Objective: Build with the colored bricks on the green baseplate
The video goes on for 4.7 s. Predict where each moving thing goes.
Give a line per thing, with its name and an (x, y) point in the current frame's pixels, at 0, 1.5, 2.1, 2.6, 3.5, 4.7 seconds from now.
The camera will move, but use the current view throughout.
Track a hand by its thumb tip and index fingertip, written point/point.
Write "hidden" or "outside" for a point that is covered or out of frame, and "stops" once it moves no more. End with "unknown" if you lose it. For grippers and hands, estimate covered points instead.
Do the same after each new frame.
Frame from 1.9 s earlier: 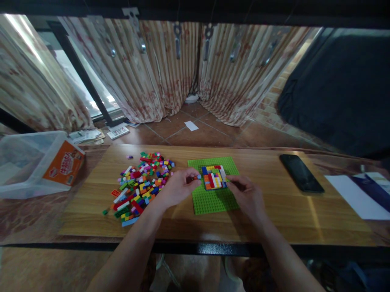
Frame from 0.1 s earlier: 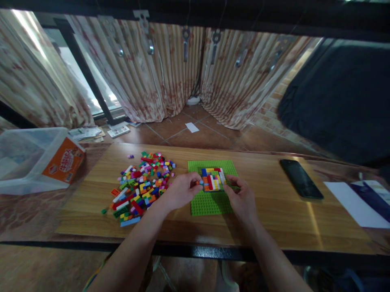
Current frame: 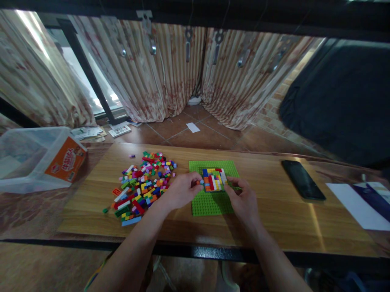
left hand: (201, 187)/(202, 187) (201, 188)/(202, 189) (200, 187)/(202, 188) (201, 188)/(203, 189) (209, 191)/(216, 184) (197, 180)/(202, 176)
right hand: (226, 185)/(226, 180) (225, 190)/(220, 183) (226, 186)/(226, 179) (223, 184)/(224, 181) (212, 192)/(209, 189) (226, 186)/(221, 183)

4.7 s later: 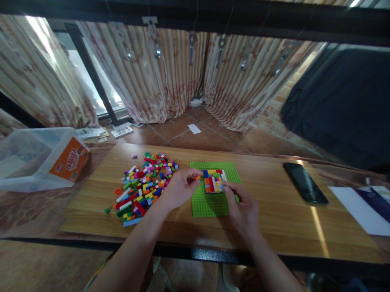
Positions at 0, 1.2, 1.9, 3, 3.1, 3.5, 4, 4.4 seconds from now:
left hand: (198, 181)/(203, 177) (177, 183)/(183, 179) (114, 209)/(118, 206) (136, 217)/(134, 204) (134, 216)/(136, 205) (140, 212)/(139, 200) (147, 201)/(150, 198) (172, 208)/(164, 210)
right hand: (227, 188)/(222, 185) (213, 192)/(209, 190) (185, 196)/(184, 195) (197, 204)/(190, 204) (198, 205)/(191, 205) (196, 206)/(188, 207) (193, 207)/(187, 209) (180, 217)/(176, 209)

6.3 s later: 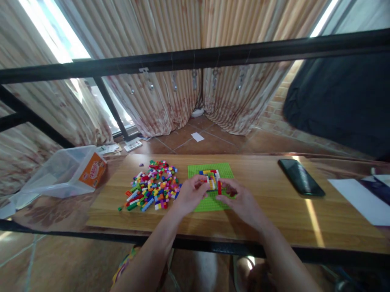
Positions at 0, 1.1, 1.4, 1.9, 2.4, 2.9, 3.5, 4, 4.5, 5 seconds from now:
long red brick: (219, 187) (215, 181) stops
long light blue brick: (147, 204) (147, 204) (147, 204) (148, 206) (149, 207) (166, 200) (189, 191) (224, 181) (218, 180) (217, 181)
left hand: (210, 186)/(210, 183) (203, 184)/(206, 183) (203, 184)/(207, 183) (165, 164)/(165, 163) (143, 207)/(143, 207) (150, 208)/(152, 206) (193, 189)/(191, 189) (204, 186)/(203, 188) stops
right hand: (217, 195)/(216, 182) (215, 188)/(214, 176) (214, 188)/(214, 176) (218, 183)/(220, 172) (214, 185)/(214, 182) (214, 186)/(214, 184) (196, 204)/(196, 184) (221, 190)/(221, 176) (217, 187)/(215, 174) (217, 187)/(213, 174)

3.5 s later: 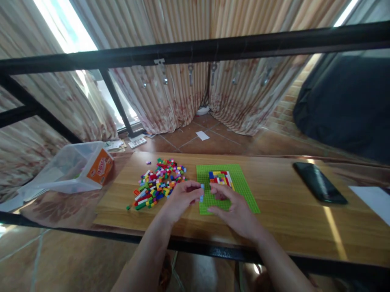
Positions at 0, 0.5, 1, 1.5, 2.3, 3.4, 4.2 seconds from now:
long light blue brick: (202, 193) (237, 184) (230, 181) (230, 182) stops
left hand: (207, 191)/(204, 191) (218, 188)/(216, 190) (215, 186)/(215, 187) (213, 187)/(215, 187) (214, 189)/(217, 187) (143, 179)/(146, 176) (159, 174)/(165, 168)
right hand: (210, 207)/(209, 186) (235, 192)/(234, 178) (230, 189)/(228, 176) (229, 189)/(225, 175) (228, 191)/(225, 177) (231, 193)/(232, 182) (232, 193)/(232, 182)

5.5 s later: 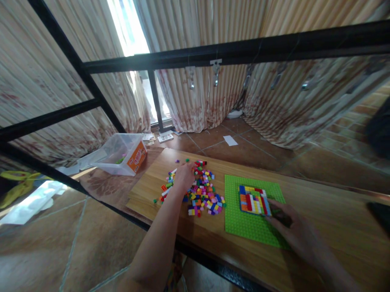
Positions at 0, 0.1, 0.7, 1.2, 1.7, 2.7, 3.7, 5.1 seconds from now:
long white brick: hidden hidden hidden hidden hidden hidden (191, 183) (277, 204)
left hand: (191, 172)/(197, 167) (190, 172)/(197, 167) (201, 174)/(204, 168) (200, 162)/(202, 158) (200, 170)/(204, 172) (166, 193)/(165, 195) (184, 185)/(186, 187) (242, 206)/(246, 201)
right hand: (267, 216)/(266, 201) (268, 215)/(266, 201) (268, 216)/(266, 201) (267, 215)/(263, 200) (267, 215)/(263, 201) (266, 216)/(264, 201) (279, 211)/(272, 201) (268, 205)/(266, 199)

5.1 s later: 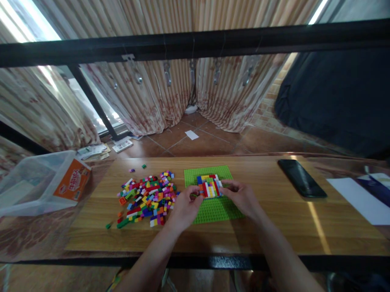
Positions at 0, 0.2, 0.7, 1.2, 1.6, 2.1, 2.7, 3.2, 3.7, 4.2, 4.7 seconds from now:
green baseplate with brick structure: (211, 193) (211, 193) (211, 193) (211, 193) (211, 193) (211, 193) (211, 193) (224, 193) (229, 192) (227, 199) (227, 200)
long dark green brick: (124, 223) (124, 223) (124, 223) (124, 223) (124, 223) (124, 223) (124, 223) (124, 223) (124, 223) (127, 223) (191, 203)
left hand: (201, 197)/(203, 191) (201, 198)/(205, 190) (201, 198)/(205, 190) (201, 197)/(205, 190) (201, 197)/(204, 190) (202, 197)/(204, 190) (207, 200)/(208, 186) (228, 217)/(227, 201) (173, 202)/(178, 196) (121, 230)/(128, 224) (191, 207)/(194, 204)
right hand: (219, 188)/(219, 183) (219, 188)/(217, 181) (218, 189)/(217, 182) (223, 180)/(220, 183) (220, 180)/(220, 188) (220, 181)/(221, 188) (225, 182)/(223, 185) (235, 181)/(238, 185) (222, 187)/(230, 176) (219, 192)/(224, 178) (240, 184)/(235, 178)

